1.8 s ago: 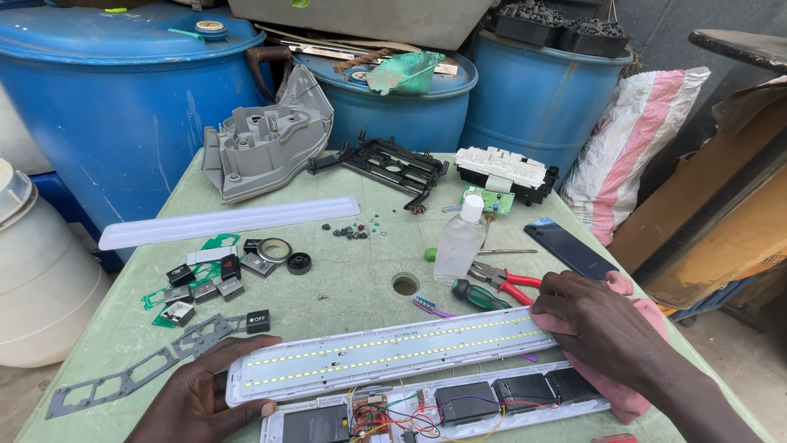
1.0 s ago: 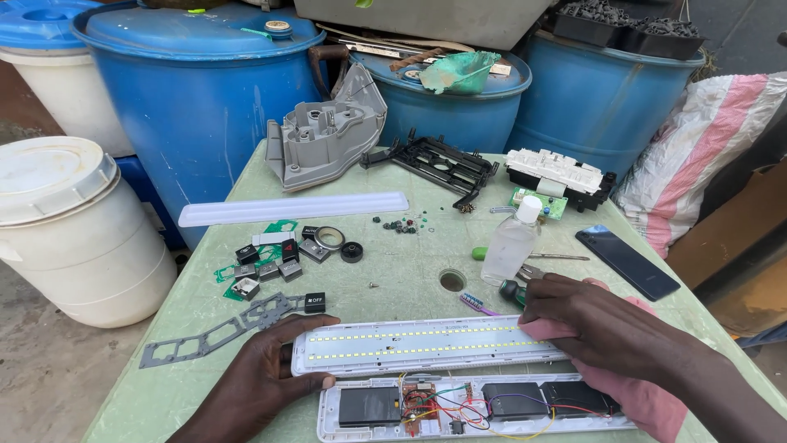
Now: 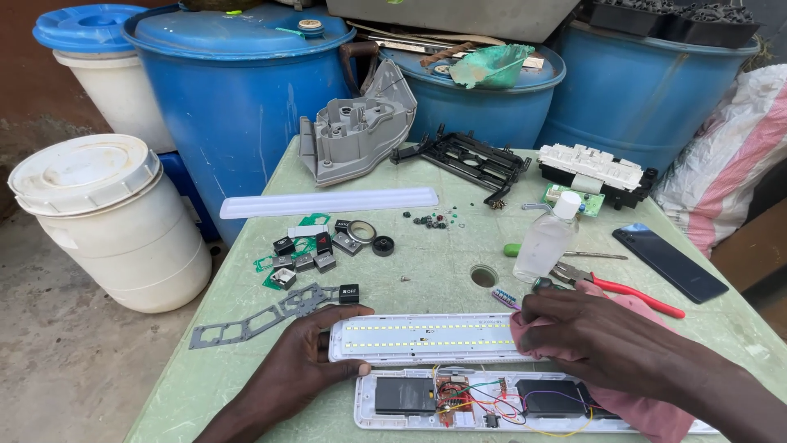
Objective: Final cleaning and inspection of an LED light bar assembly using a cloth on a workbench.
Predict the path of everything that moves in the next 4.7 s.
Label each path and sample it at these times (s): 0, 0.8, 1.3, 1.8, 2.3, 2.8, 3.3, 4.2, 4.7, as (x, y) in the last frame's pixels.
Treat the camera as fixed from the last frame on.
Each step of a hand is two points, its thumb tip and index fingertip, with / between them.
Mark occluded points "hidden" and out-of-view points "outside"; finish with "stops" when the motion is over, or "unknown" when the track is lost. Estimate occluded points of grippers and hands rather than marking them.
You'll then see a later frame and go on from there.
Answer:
pink cloth: (615, 388) (610, 359) (609, 384) (578, 372) (550, 376) (572, 369) (446, 369) (449, 362) (445, 361)
white LED panel: (480, 338) (474, 339) (478, 338) (426, 337) (415, 337) (454, 338) (375, 348) (355, 351) (348, 351)
right hand: (527, 347)/(527, 357) (519, 349)/(516, 345) (524, 323)/(518, 327) (450, 349)/(463, 357) (444, 342)/(457, 351) (489, 331)/(489, 339) (385, 377)/(361, 354) (373, 343)/(367, 355) (349, 347)/(364, 351)

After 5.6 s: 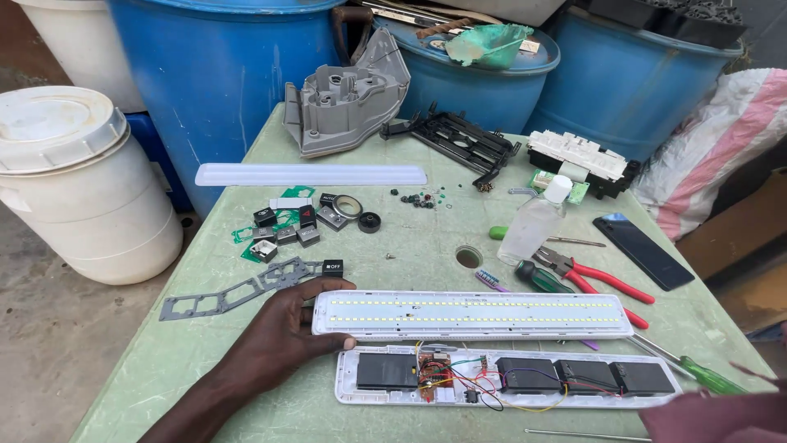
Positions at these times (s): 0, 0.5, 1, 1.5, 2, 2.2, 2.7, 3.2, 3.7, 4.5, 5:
pink cloth: hidden hidden hidden hidden (768, 309) (627, 307) (613, 299) (524, 324) (492, 334) (402, 342) (383, 352)
white LED panel: (470, 315) (465, 314) (473, 316) (470, 317) (462, 318) (461, 319) (465, 319) (460, 321) (418, 320) (548, 321) (530, 318)
clear-handled screwdriver: hidden hidden outside (589, 428) (586, 427) hidden hidden hidden hidden hidden hidden

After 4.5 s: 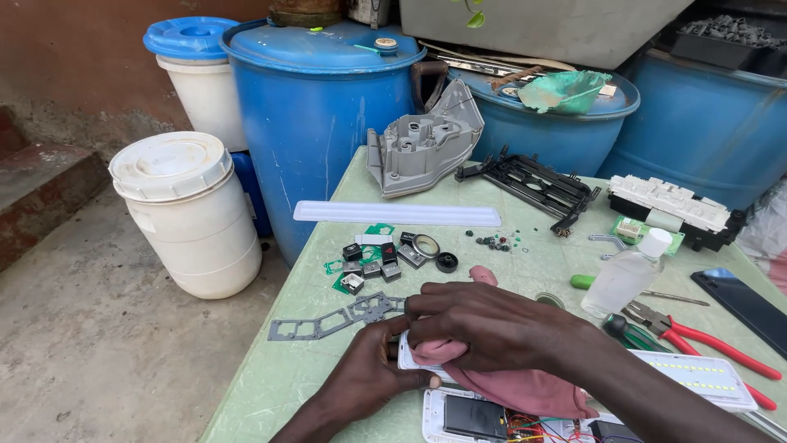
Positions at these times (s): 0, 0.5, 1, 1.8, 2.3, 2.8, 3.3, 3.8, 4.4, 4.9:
pink cloth: (498, 379) (480, 387) (491, 377) (547, 346) (586, 330) (598, 347) (610, 363) (750, 355) (589, 378) (693, 384)
white LED panel: (658, 375) (640, 370) (650, 373) (503, 359) (530, 361) (556, 364) (557, 365) (565, 366) (540, 362) (551, 365)
right hand: (430, 363)/(423, 355) (420, 364)/(424, 367) (436, 354)/(440, 360) (548, 345)/(528, 315) (605, 365)/(596, 267) unknown

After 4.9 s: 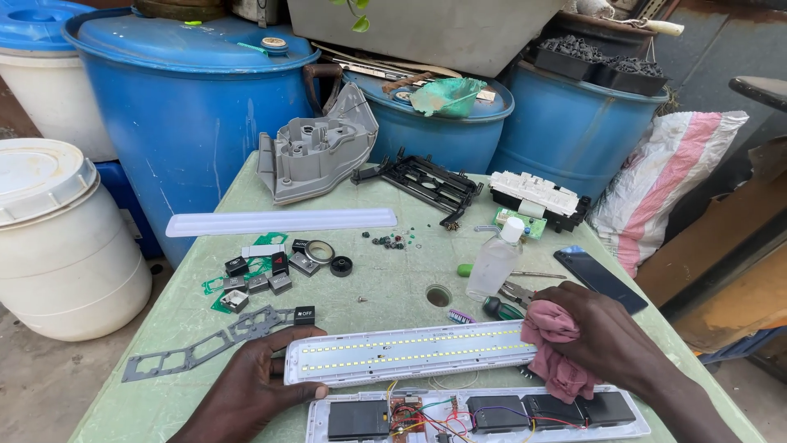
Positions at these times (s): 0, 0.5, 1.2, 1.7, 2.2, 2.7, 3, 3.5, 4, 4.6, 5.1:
pink cloth: (553, 345) (452, 357) (309, 386) (299, 391) (282, 397) (278, 402) (288, 399) (321, 347) (371, 369) (605, 348) (587, 273)
white LED panel: (437, 349) (420, 349) (489, 345) (478, 346) (467, 354) (470, 352) (466, 353) (442, 353) (485, 343) (441, 350) (440, 351)
left hand: (328, 392)/(331, 337) (331, 389)/(332, 336) (332, 389)/(331, 347) (330, 391)/(328, 353) (326, 380)/(317, 340) (327, 383)/(318, 323) (327, 384)/(319, 324) (330, 399)/(315, 313) (331, 395)/(333, 342) (329, 387)/(331, 335) (324, 386)/(322, 329)
right hand: (549, 330)/(546, 317) (462, 352)/(429, 304) (312, 371)/(278, 359) (318, 366)/(287, 358) (319, 366)/(286, 353) (292, 370)/(270, 356) (299, 354)/(275, 347) (353, 314)/(341, 313) (393, 365)/(375, 357) (567, 341)/(556, 327) (554, 290)/(564, 237)

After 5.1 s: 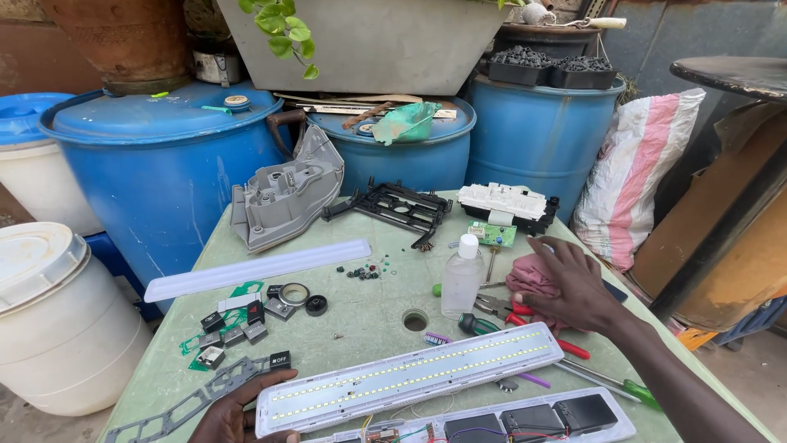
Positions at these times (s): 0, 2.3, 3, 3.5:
pink cloth: (535, 281) (520, 290) stops
white LED panel: (416, 377) (444, 377) (435, 353) (437, 357)
left hand: (298, 429)/(297, 370) (276, 405)/(280, 385) (315, 437)/(299, 386) outside/(293, 401)
right hand: (521, 299)/(525, 244) (562, 387)/(539, 335) (542, 344)/(526, 274) (444, 377)/(451, 368)

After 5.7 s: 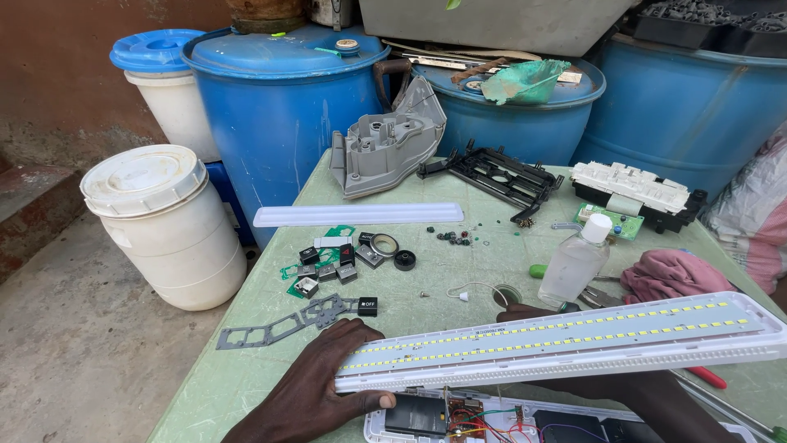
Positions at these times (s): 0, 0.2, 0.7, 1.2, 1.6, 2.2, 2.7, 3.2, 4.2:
pink cloth: (674, 278) (674, 278) (674, 278) (674, 278) (674, 278) (674, 278) (674, 278) (674, 278) outside
white LED panel: (553, 343) (556, 344) (563, 350) (575, 372) (588, 407) (603, 438) outside outside outside
thin white cord: (482, 293) (495, 311) stops
left hand: (395, 398)/(391, 358) (396, 398)/(390, 357) (401, 401)/(395, 358) (410, 423)/(401, 369) outside/(411, 385) outside/(417, 396) outside/(418, 408) outside/(424, 406) outside/(419, 400)
right hand: (312, 221)/(316, 209) (309, 240)/(312, 225) unknown

